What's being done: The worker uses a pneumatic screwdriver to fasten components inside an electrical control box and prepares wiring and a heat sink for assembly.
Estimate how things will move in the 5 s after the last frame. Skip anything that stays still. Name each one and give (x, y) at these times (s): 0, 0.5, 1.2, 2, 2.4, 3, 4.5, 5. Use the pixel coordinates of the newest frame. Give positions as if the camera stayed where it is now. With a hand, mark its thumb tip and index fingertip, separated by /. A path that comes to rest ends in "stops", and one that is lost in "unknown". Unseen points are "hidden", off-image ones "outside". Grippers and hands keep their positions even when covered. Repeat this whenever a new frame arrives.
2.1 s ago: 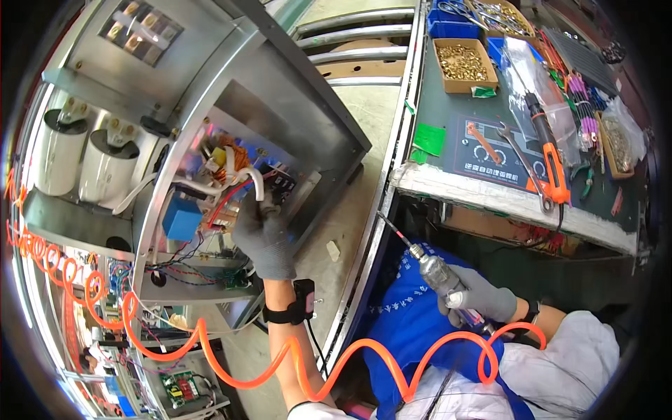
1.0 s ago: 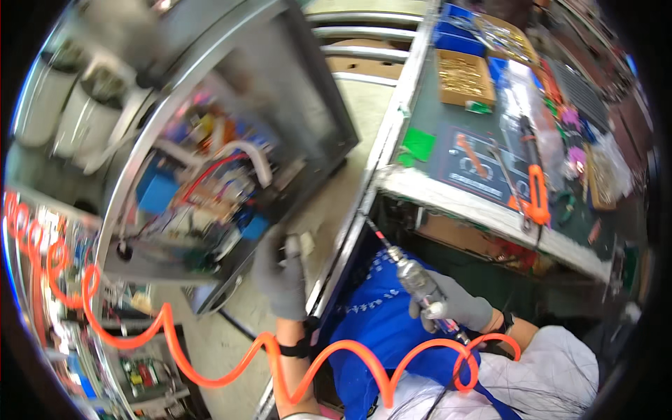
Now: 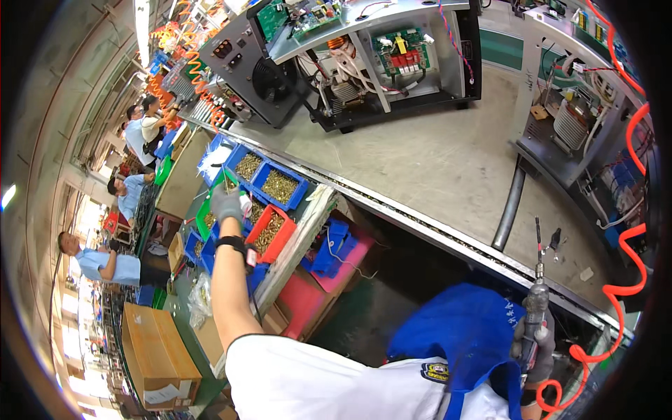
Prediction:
pneumatic screwdriver: (537, 304) (496, 291) (485, 277) (485, 286) (498, 290) (557, 347) (592, 319) (597, 314)
orange coiled air hose: (628, 237) (618, 152) (621, 145) (613, 134) (618, 135) (575, 248) (583, 227) (575, 234)
left hand: (235, 189)/(222, 184) (328, 120)/(324, 117) (384, 113)/(379, 108) (396, 107)/(390, 100) (371, 88)/(365, 84) (594, 254)/(589, 259) (620, 258)/(622, 253) (624, 231)/(626, 232)
right hand: (542, 327)/(530, 304) (483, 308)/(479, 305) (471, 292)/(470, 285) (467, 308)/(470, 288) (483, 312)/(480, 299) (540, 365)/(545, 349) (584, 331)/(584, 315) (589, 328)/(587, 312)

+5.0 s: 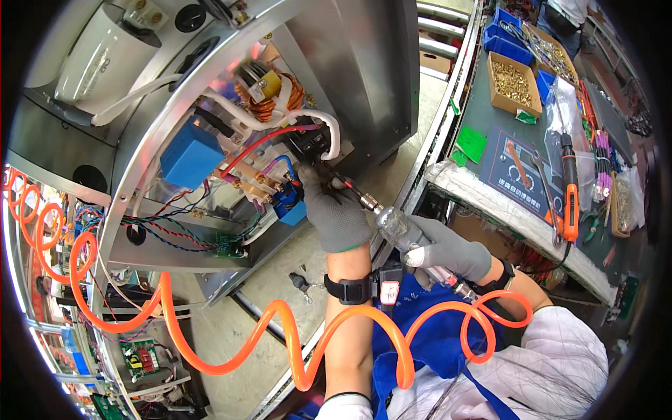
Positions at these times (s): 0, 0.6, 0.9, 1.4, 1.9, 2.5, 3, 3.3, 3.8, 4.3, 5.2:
pneumatic screwdriver: (399, 229) (390, 232) (390, 235) (382, 237) (379, 235) (383, 236) (426, 261) (436, 256) (437, 259) (437, 263) (401, 299)
orange coiled air hose: (277, 307) (234, 312) (229, 314) (227, 328) (225, 326) (231, 315) (269, 320) (270, 324) (265, 331) (269, 329) (282, 320)
left hand: (302, 169)/(307, 158) (324, 181)/(305, 171) (309, 166)/(285, 167) (307, 159)/(291, 171) (311, 156)/(294, 170) (321, 155)/(303, 172) (346, 156)/(325, 148) (349, 160)/(318, 143) (331, 143)/(319, 141) (337, 132)/(317, 138) (305, 282)/(318, 276)
right hand: (409, 260)/(393, 241) (396, 262)/(386, 252) (389, 264)/(389, 262) (384, 269)/(383, 261) (381, 263)/(382, 258) (381, 266)/(383, 252) (424, 296)/(418, 269) (435, 292)/(432, 269) (438, 294)/(430, 268) (438, 298)/(432, 275) (406, 333)/(402, 311)

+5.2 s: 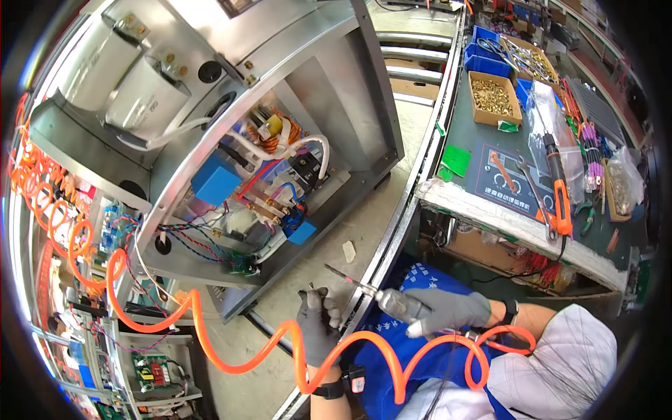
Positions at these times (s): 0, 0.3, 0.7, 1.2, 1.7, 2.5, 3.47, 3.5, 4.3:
pneumatic screwdriver: (400, 304) (412, 319) (413, 314) (393, 313) (383, 310) (352, 272) (345, 278) (345, 277) (349, 283)
orange coiled air hose: (291, 327) (308, 337) (308, 341) (335, 354) (306, 337) (235, 309) (233, 293) (233, 295) (229, 320)
green and black twisted wire: hidden hidden hidden hidden hidden (209, 222) (214, 200) (215, 200) (219, 213)
left hand: (312, 294)/(324, 290) (325, 293)/(329, 288) (337, 276)/(332, 273) (413, 327)/(419, 325) (378, 342)/(382, 337) (306, 230)/(290, 222) (282, 238)/(277, 239) (284, 236)/(280, 237) (291, 205)/(285, 217)
right hand: (405, 335)/(402, 317) (416, 348)/(411, 328) (413, 343)/(415, 326) (389, 331)/(369, 304) (390, 341)/(367, 309) (356, 292)/(357, 296) (349, 294)/(341, 298) (348, 293)/(341, 298) (346, 312)/(341, 299)

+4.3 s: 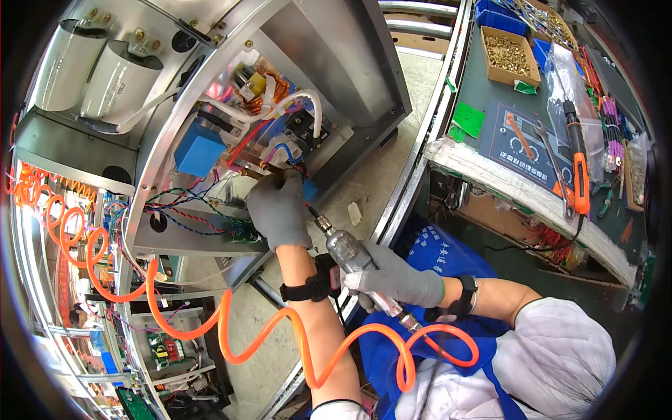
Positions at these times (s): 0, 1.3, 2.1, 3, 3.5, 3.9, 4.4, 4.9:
pneumatic screwdriver: (350, 253) (373, 293) (369, 297) (381, 274) (389, 265) (399, 253) (374, 252) (364, 246)
orange coiled air hose: (227, 296) (253, 313) (250, 318) (254, 311) (255, 314) (254, 314) (245, 316) (235, 305)
small black component with metal lugs: hidden hidden hidden (311, 262) (264, 223) (264, 219) (259, 191) (266, 188)
left hand: (288, 170)/(284, 182) (268, 239)/(280, 232) (268, 248)/(285, 242) (314, 269)/(296, 260) (283, 232)/(274, 220) (283, 223)/(280, 207) (272, 196)/(267, 192) (275, 192)/(270, 187)
right hand: (345, 285)/(343, 270) (394, 334)/(377, 295) (388, 335)/(371, 294) (396, 318)/(380, 279) (403, 313)/(385, 264) (410, 302)/(396, 252) (382, 298)/(374, 248) (370, 290)/(372, 255)

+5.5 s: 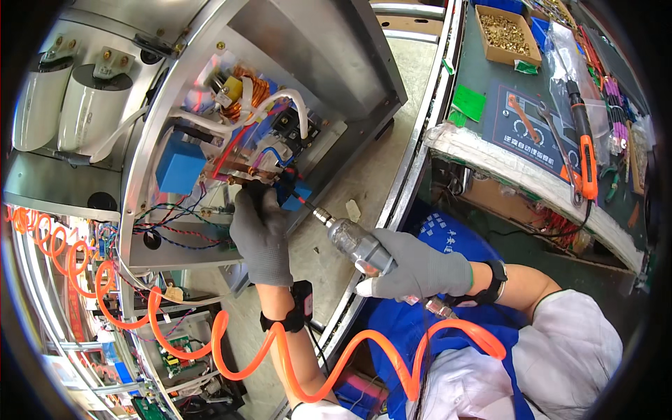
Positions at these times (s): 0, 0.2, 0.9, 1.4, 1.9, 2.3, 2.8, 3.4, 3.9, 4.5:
pneumatic screwdriver: (358, 246) (353, 250) (356, 240) (356, 239) (374, 250) (365, 268) (359, 255) (345, 247) (342, 256) (345, 258)
orange coiled air hose: (222, 317) (222, 314) (222, 310) (222, 308) (236, 307) (257, 306) (253, 295) (235, 282) (225, 310) (229, 306)
small black component with metal lugs: (257, 190) (256, 183) (260, 171) (261, 171) (262, 172) (262, 172) (262, 172) (258, 172) (253, 173) (260, 175)
left hand: (267, 193)/(263, 187) (264, 187)/(260, 181) (269, 176)/(262, 171) (271, 172)/(264, 171) (319, 254)/(312, 247) (390, 309)/(402, 291) (306, 268)/(302, 256) (265, 179)/(262, 180) (261, 176)/(260, 182) (283, 227)/(282, 217)
right hand: (361, 294)/(369, 265) (352, 296)/(365, 271) (356, 285)/(371, 264) (355, 283)/(367, 260) (381, 300)/(373, 266) (379, 317)/(357, 283) (371, 296)/(363, 272) (357, 280)/(360, 279) (345, 291)/(348, 280) (345, 294)/(355, 279)

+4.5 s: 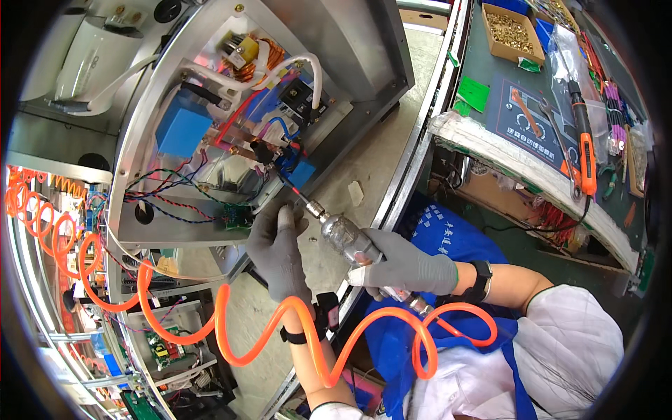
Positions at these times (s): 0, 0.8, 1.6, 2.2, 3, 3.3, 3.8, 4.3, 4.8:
pneumatic screwdriver: (349, 240) (384, 279) (379, 249) (362, 243) (359, 243) (352, 243) (337, 248) (340, 240) (344, 236)
orange coiled air hose: (224, 290) (249, 298) (240, 295) (226, 290) (221, 290) (218, 304) (205, 307) (210, 301) (210, 299)
small black component with metal lugs: (261, 151) (261, 151) (256, 156) (254, 158) (250, 156) (246, 158) (250, 156) (257, 149) (257, 150)
left hand: (284, 207)/(282, 198) (282, 205)/(295, 201) (265, 165)/(258, 154) (263, 167)/(259, 155) (259, 159)/(260, 159) (259, 157)/(262, 162) (260, 158)/(255, 155) stops
right hand: (348, 278)/(357, 264) (396, 321)/(383, 271) (393, 292)/(378, 256) (382, 287)/(367, 260) (374, 285)/(370, 265) (357, 282)/(351, 246) (340, 292)/(345, 264) (341, 281)/(345, 257) (345, 273)/(347, 254)

